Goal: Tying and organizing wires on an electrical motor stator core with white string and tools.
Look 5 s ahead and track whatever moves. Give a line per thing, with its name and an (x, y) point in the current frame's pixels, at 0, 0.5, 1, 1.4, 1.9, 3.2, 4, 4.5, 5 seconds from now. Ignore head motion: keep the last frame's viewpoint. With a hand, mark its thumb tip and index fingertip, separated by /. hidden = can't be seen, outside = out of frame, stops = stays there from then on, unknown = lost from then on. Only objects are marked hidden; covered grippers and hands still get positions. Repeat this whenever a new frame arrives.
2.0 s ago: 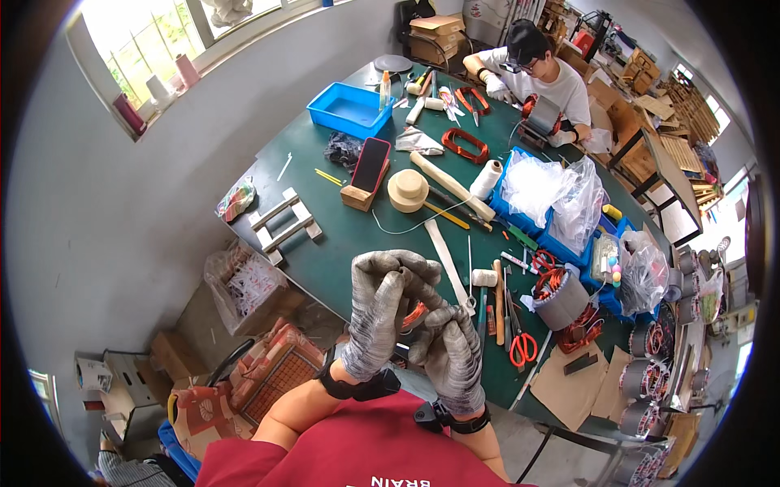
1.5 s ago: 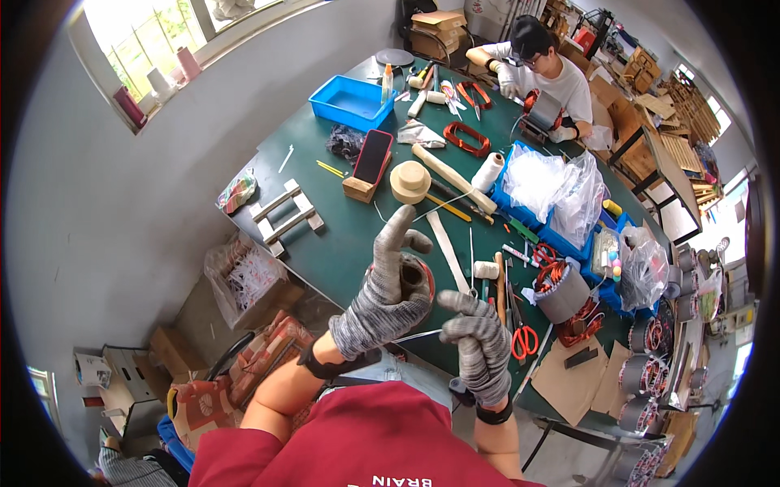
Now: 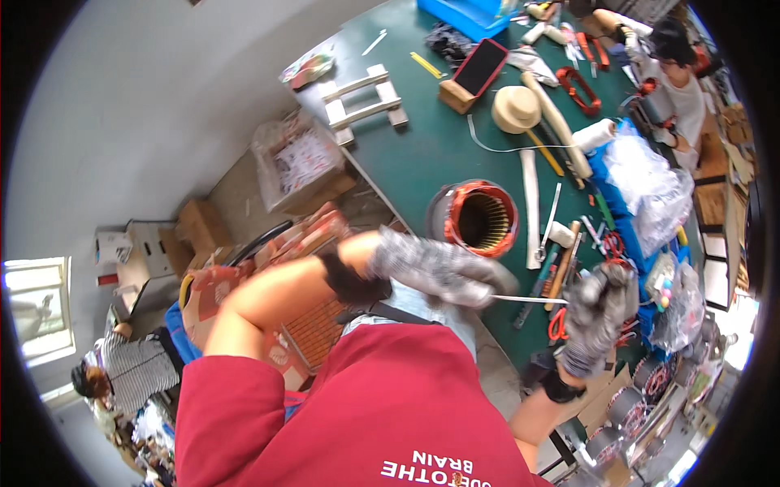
length of white lacing string: (526, 300) (380, 192) (401, 251) (297, 261) (377, 250) (433, 256) (454, 262) (414, 270) (431, 272)
left hand: (485, 286)/(499, 273) (223, 96)/(228, 96) (314, 292)/(315, 292) (174, 286)/(170, 286) (366, 256)/(408, 235) (468, 239)/(500, 213) (404, 310)/(416, 318) (426, 236)/(444, 244) (448, 233)/(466, 239)
right hand: (617, 281)/(600, 261) (606, 331)/(604, 318) (518, 334)/(512, 332) (506, 289)/(497, 297) (374, 278)/(379, 256) (479, 259)/(504, 254) (469, 370)/(478, 361) (453, 355)/(454, 350) (459, 256)/(468, 260)

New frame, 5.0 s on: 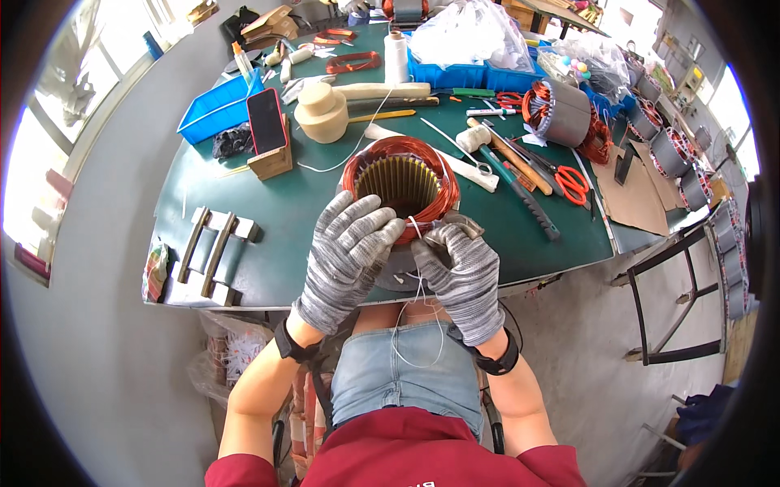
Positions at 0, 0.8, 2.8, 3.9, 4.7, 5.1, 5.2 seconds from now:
length of white lacing string: (420, 298) (437, 319) (431, 274) (420, 262) (419, 321) (452, 302) (443, 259)
left hand: (381, 247)/(399, 223) (400, 255)/(420, 243) (439, 322)/(432, 302) (393, 245)/(403, 216) (390, 240)/(403, 221) (384, 234)/(391, 214) (397, 238)/(401, 212)
right hand: (420, 249)/(432, 239) (539, 320)/(544, 315) (445, 313)/(439, 305) (446, 255)/(442, 255) (466, 268)/(459, 264) (421, 265)/(416, 222) (452, 202)/(452, 170)

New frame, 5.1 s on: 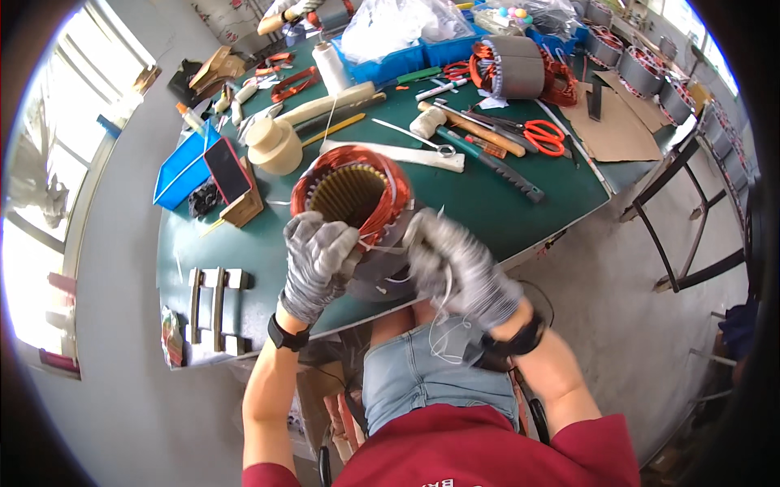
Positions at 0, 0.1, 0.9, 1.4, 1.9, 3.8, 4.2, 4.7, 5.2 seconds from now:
grey motor stator with copper windings: (356, 212) (359, 210) (359, 210) (359, 213) (351, 213) (360, 213) (366, 219) (371, 220) (363, 219)
length of white lacing string: (442, 304) (422, 263) (370, 237) (411, 307) (452, 303) (427, 275) (454, 288) (432, 157) (460, 160)
left hand: (363, 249)/(360, 229) (375, 250)/(368, 225) (372, 246)/(367, 209) (360, 230)/(285, 181) (368, 248)/(362, 225) (408, 247)/(404, 222) (398, 263)/(379, 237) (409, 260)/(395, 236) (402, 260)/(388, 237)
right hand: (401, 274)/(384, 232) (419, 200)/(402, 170) (400, 257)/(383, 218) (394, 311)/(370, 293) (586, 415)/(586, 406) (435, 248)/(428, 232) (438, 162)/(425, 148) (439, 147)/(431, 144) (445, 72)/(465, 98)

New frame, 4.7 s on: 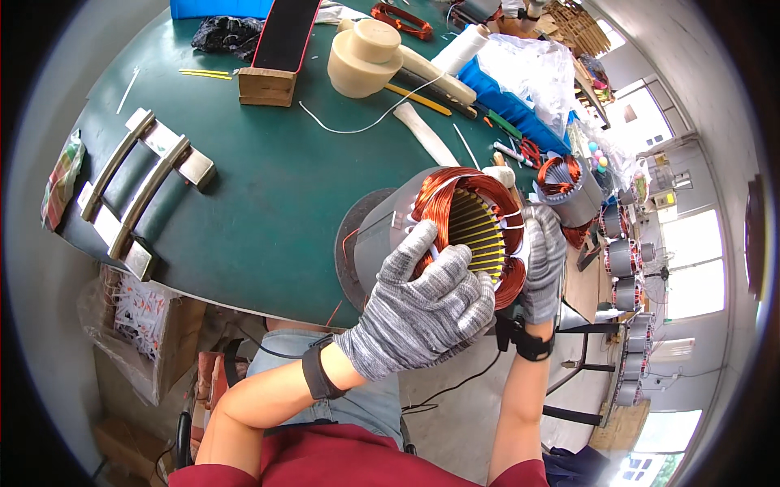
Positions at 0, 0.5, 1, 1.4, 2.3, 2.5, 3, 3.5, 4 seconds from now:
grey motor stator with copper windings: (444, 243) (438, 237) (434, 238) (454, 240) (458, 244) (460, 248) (451, 233) (452, 233) (460, 242)
length of white lacing string: (512, 224) (552, 262) (553, 233) (517, 300) (503, 295) (496, 305) (519, 324) (483, 308) (465, 305)
left hand: (461, 313)/(481, 291) (470, 316)/(485, 293) (468, 310)/(480, 299) (453, 282)/(445, 262) (466, 279)/(458, 264) (449, 263)/(438, 257) (469, 292)/(472, 252) (431, 284)/(441, 256) (436, 292)/(454, 265)
right hand: (527, 226)/(519, 214) (610, 213)/(600, 237) (598, 192)/(578, 195) (606, 259)/(589, 261) (519, 195)/(511, 173) (514, 217)/(507, 194) (505, 347)/(493, 328) (530, 261)/(517, 235) (462, 336)/(480, 302)

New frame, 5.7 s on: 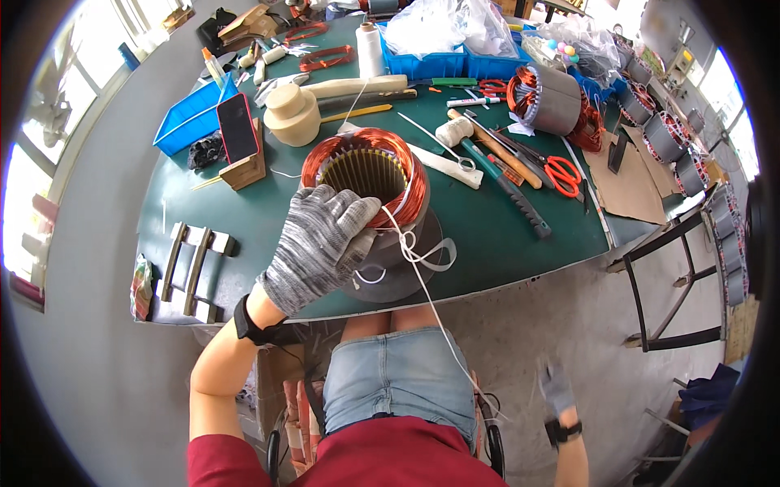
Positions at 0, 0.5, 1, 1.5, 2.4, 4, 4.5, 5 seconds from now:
grey motor stator with copper windings: (367, 195) (364, 192) (366, 195) (369, 187) (372, 191) (364, 199) (351, 202) (361, 200)
length of white lacing string: (424, 282) (473, 303) (391, 260) (406, 192) (378, 216) (415, 297) (441, 247) (428, 290)
left hand: (363, 236)/(379, 205) (366, 232)/(374, 203) (368, 227)/(375, 196) (368, 218)/(365, 203) (385, 227)/(386, 197) (365, 238)/(365, 217) (368, 240)/(381, 190) (368, 238)/(370, 201)
right hand: (540, 370)/(543, 360) (524, 376)/(519, 384) (398, 296)/(388, 280) (377, 264)/(386, 232) (390, 246)/(386, 197) (443, 332)/(435, 318) (404, 272)/(412, 248) (401, 249)/(400, 191)

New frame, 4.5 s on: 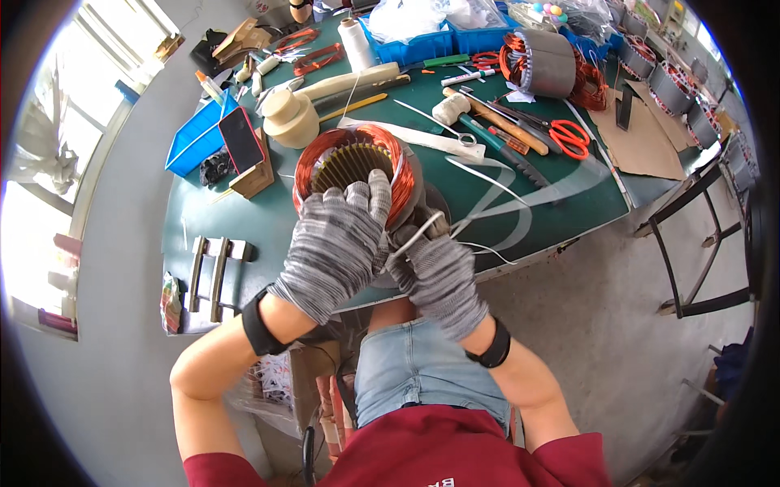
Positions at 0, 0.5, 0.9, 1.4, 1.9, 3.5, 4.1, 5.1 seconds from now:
grey motor stator with copper windings: (361, 195) (370, 192) (375, 186) (376, 187) (374, 188) (365, 193) (376, 192) (372, 185)
length of white lacing string: (453, 229) (437, 269) (430, 264) (492, 296) (416, 221) (445, 269) (436, 265) (394, 302)
left hand: (381, 229)/(388, 180) (381, 228)/(378, 192) (385, 227)/(384, 202) (388, 222)/(389, 195) (393, 221)/(388, 196) (370, 234)/(365, 212) (384, 233)/(383, 194) (377, 228)/(372, 205)
right hand: (420, 256)/(425, 233) (407, 233)/(400, 178) (431, 222)/(420, 163) (561, 364)/(550, 357) (427, 235)/(434, 229) (485, 299)/(473, 298) (378, 123)/(366, 96) (425, 222)/(403, 226)

